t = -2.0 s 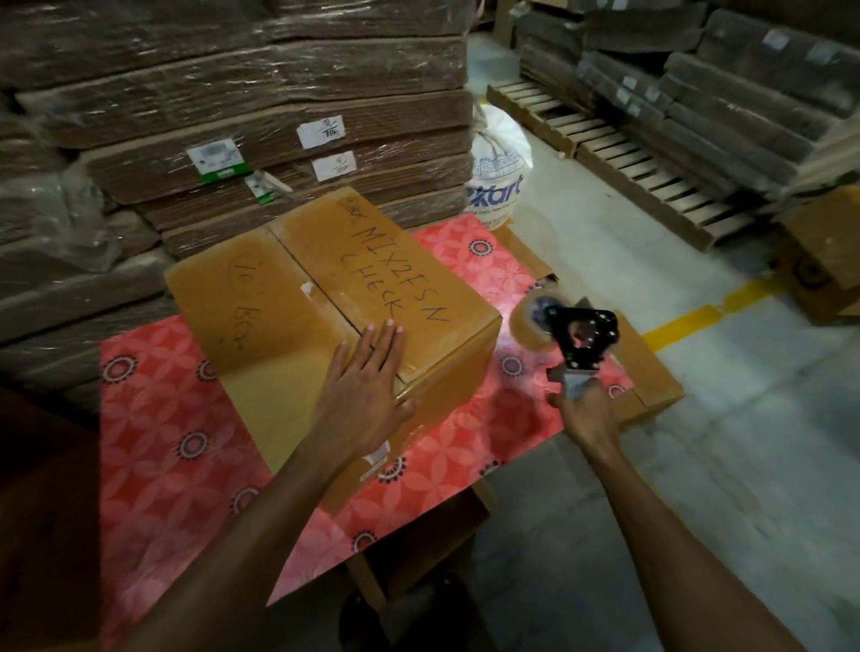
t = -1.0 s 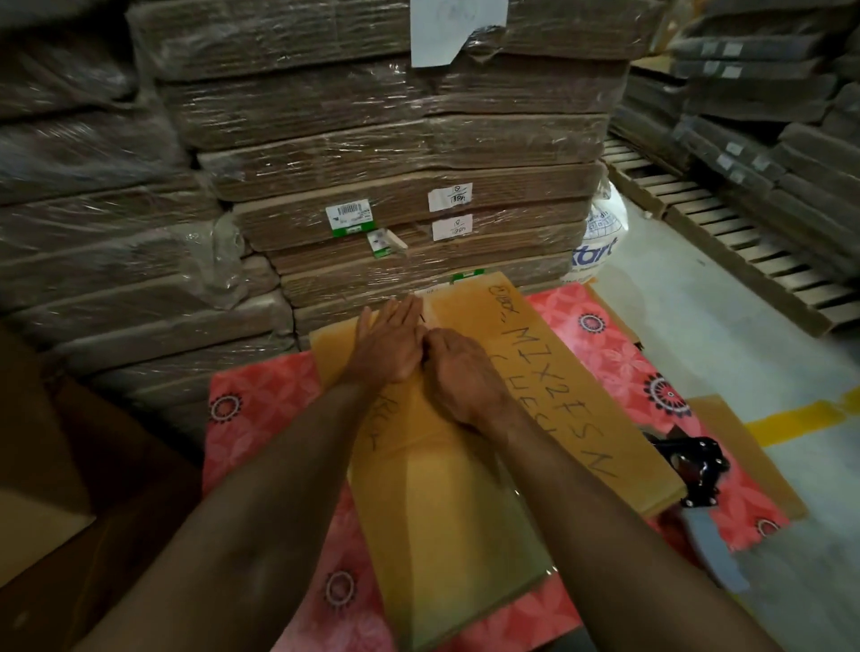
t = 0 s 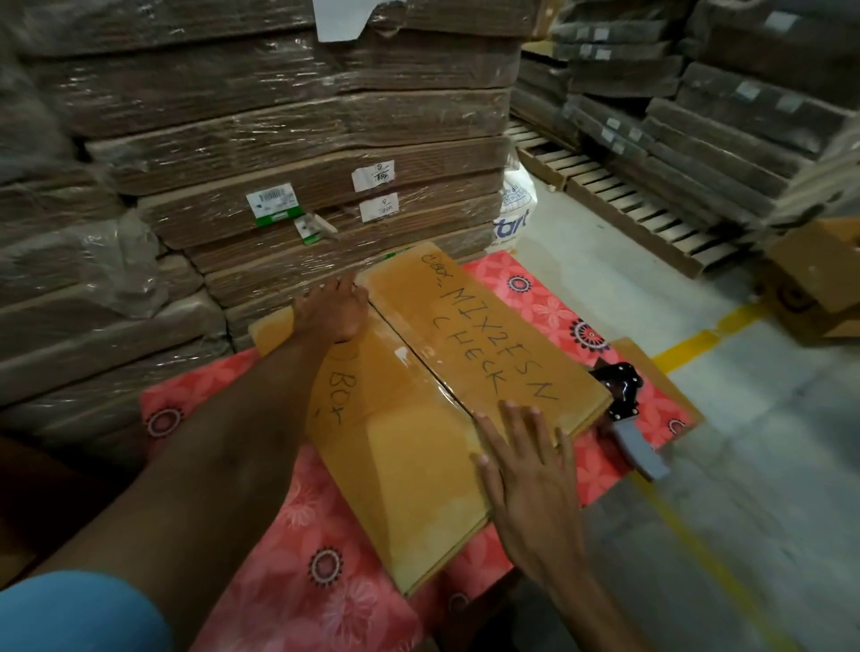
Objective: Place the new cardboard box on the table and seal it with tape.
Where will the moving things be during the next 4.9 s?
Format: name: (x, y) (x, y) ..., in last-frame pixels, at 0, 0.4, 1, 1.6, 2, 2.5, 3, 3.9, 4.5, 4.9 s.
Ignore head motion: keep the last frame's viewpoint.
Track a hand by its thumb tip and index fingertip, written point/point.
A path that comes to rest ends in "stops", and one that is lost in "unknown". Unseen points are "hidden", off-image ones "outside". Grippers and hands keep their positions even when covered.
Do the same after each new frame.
cardboard box with handwritten MIX2FSN CHECK: (427, 393) (381, 412) (404, 458) (413, 451) (413, 451) (413, 451) (413, 451) (413, 451) (413, 451) (415, 431)
tape dispenser with clear tape roll: (621, 399) (621, 399) (621, 399) (610, 391) (650, 300) (593, 311) (581, 338) (541, 313) (537, 312) (594, 362)
left hand: (362, 285)/(351, 270) (275, 335)/(253, 322) (349, 506)/(273, 492) (571, 422)/(530, 370) (538, 348)/(527, 343) (505, 348)/(514, 353) (432, 257)/(428, 267) (440, 281)/(433, 286) (459, 297)/(459, 293) (497, 284)/(455, 265)
right hand: (484, 454)/(484, 412) (470, 454)/(481, 400) (515, 366)/(496, 343) (605, 440)/(620, 448) (637, 357)/(651, 361) (591, 404)/(608, 409) (586, 413)/(606, 421) (556, 380)/(571, 376) (565, 378)/(570, 388) (613, 447)/(635, 436)

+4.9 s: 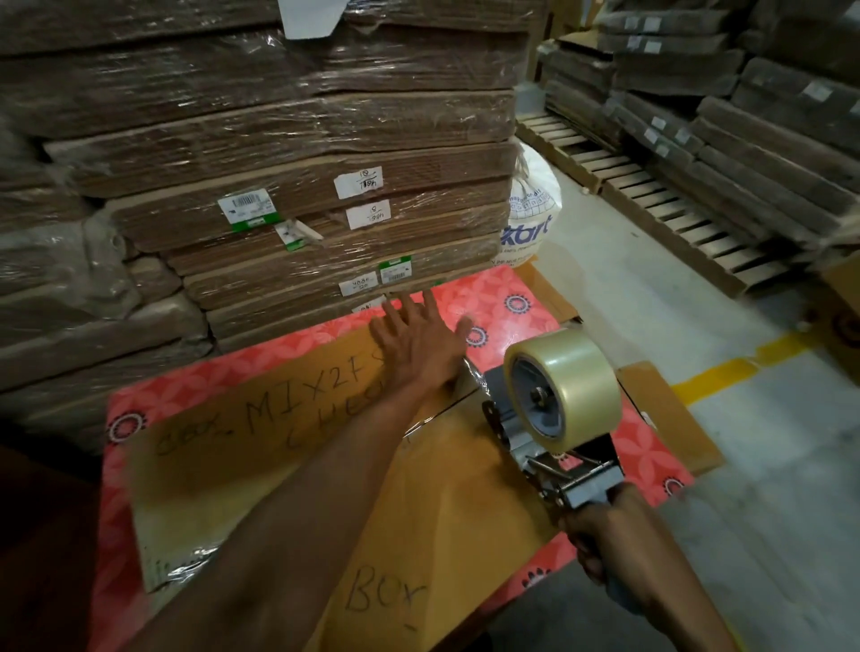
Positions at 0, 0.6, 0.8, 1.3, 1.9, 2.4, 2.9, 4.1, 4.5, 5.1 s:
cardboard box with handwritten MIX2FSN CHECK: (343, 484) (325, 413) (317, 413) (317, 413) (317, 413) (317, 413) (317, 413) (317, 427) (310, 445) (304, 459)
tape dispenser with clear tape roll: (558, 423) (485, 314) (496, 336) (569, 453) (586, 472) (597, 502) (589, 438) stops
left hand: (465, 317)/(424, 289) (422, 286)/(392, 250) (428, 280)/(396, 248) (439, 277)/(430, 252) (519, 403)/(514, 402) (521, 405)/(509, 392) (532, 437)/(522, 418) (398, 291)/(387, 263) (205, 367)/(192, 331) (263, 483)/(239, 520)
right hand: (563, 534)/(587, 528) (497, 401)/(506, 400) (522, 422)/(534, 437) (589, 572)/(603, 575) (599, 580)/(613, 563) (563, 570)/(575, 571) (584, 483)/(612, 496) (476, 448)/(493, 400) (285, 601)/(388, 499) (382, 442)/(394, 435)

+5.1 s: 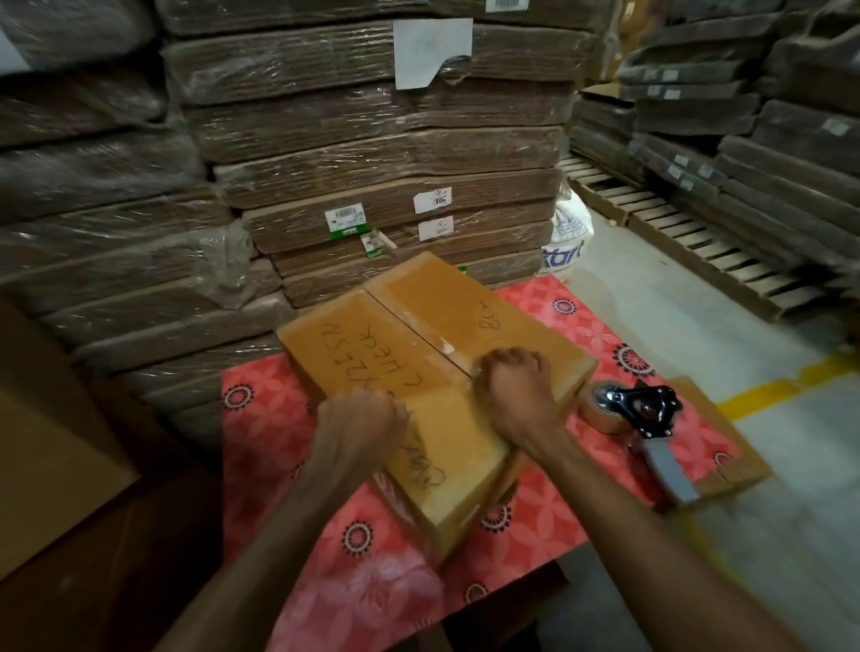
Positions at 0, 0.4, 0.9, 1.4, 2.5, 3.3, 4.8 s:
cardboard box with handwritten MIX2FSN CHECK: (433, 376) (437, 369) (412, 422) (409, 407) (438, 407) stops
tape dispenser with clear tape roll: (638, 417) (638, 417) (638, 417) (638, 417) (705, 298) (619, 322) (551, 292)
left hand: (400, 396)/(381, 424) (429, 374)/(415, 339) (446, 423)/(423, 424) (533, 356)/(520, 318) (563, 343)/(536, 309) (537, 330)/(554, 334) (480, 280)/(474, 285)
right hand: (483, 377)/(488, 378) (411, 497)/(420, 442) (525, 466)/(517, 424) (544, 380)/(536, 358) (671, 361)/(671, 350) (615, 383)/(623, 395) (566, 343)/(569, 347)

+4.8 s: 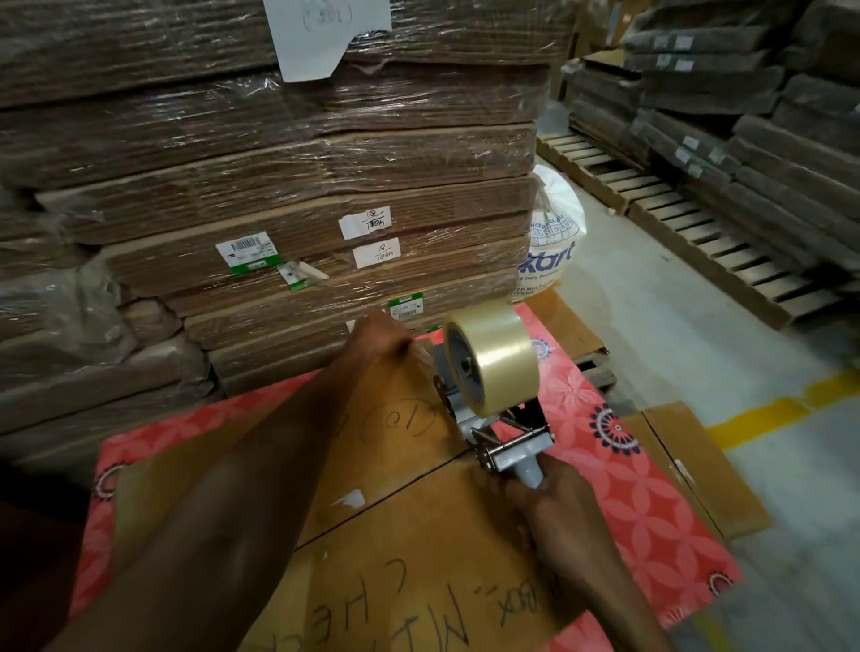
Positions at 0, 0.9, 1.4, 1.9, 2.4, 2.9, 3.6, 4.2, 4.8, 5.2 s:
cardboard box with handwritten MIX2FSN CHECK: (349, 518) (349, 518) (331, 527) (316, 494) (326, 506) stops
tape dispenser with clear tape roll: (490, 390) (543, 457) (541, 455) (582, 495) (587, 492) (617, 564) (681, 571) (618, 501) (630, 510) (630, 510)
left hand: (412, 344)/(406, 349) (440, 350)/(444, 342) (469, 389)/(438, 340) (471, 358)/(427, 316) (506, 453)/(510, 406) (548, 458)/(545, 452) (584, 548)/(552, 496) (596, 536)/(564, 501) (423, 334)/(424, 311) (426, 333)/(427, 311)
right hand: (500, 486)/(503, 496) (559, 584)/(560, 592) (558, 584)/(584, 619) (605, 639)/outside (617, 646)/outside outside outside (636, 561)/(658, 564) (423, 369)/(425, 330) (430, 373)/(436, 337)

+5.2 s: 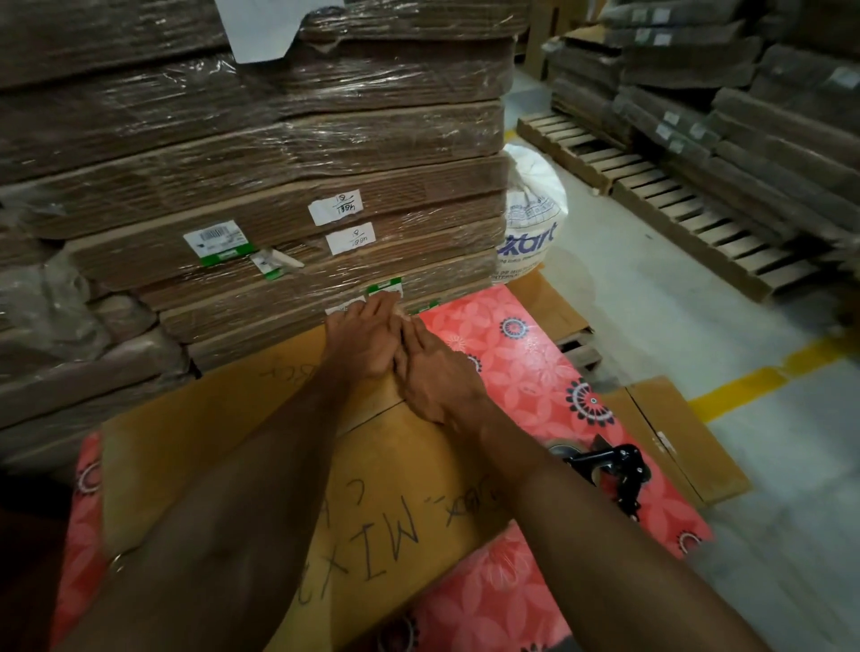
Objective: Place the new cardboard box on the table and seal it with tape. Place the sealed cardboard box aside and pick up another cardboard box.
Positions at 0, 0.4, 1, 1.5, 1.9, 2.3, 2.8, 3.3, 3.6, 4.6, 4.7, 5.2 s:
cardboard box with handwritten MIX2FSN CHECK: (316, 477) (316, 477) (316, 477) (316, 477) (330, 495) (307, 479) (277, 525) outside hidden hidden hidden hidden
left hand: (396, 313)/(398, 292) (420, 365)/(416, 326) (446, 419)/(448, 372) (452, 437)/(451, 384) (266, 443)/(258, 389) (156, 467)/(110, 447) (113, 646)/(111, 601) outside unknown
right hand: (399, 351)/(406, 316) (417, 404)/(428, 359) (445, 480)/(463, 418) (479, 525)/(503, 465) (379, 614)/(472, 562) (352, 567)/(421, 506) (362, 648)/(437, 588) outside unknown

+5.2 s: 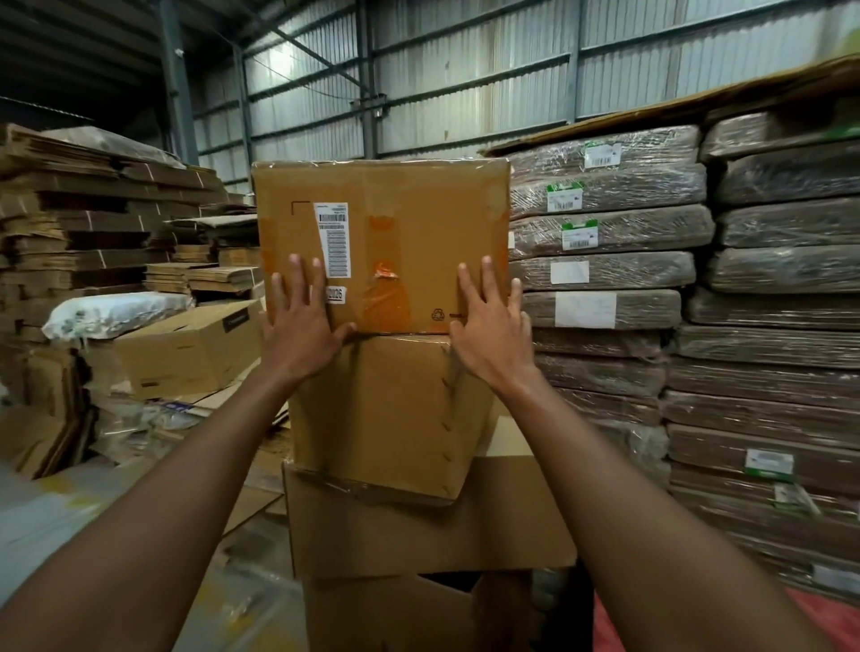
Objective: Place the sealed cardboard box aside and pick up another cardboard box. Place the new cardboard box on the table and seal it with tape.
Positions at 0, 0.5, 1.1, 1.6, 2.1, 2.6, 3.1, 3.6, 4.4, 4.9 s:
cardboard box with handwritten MIX2FSN CHECK: (383, 249) (433, 259) hidden hidden hidden hidden hidden hidden hidden hidden
left hand: (358, 321)/(314, 257) (614, 407)/(601, 389) outside unknown
right hand: (453, 319)/(464, 262) (677, 430)/(675, 409) unknown

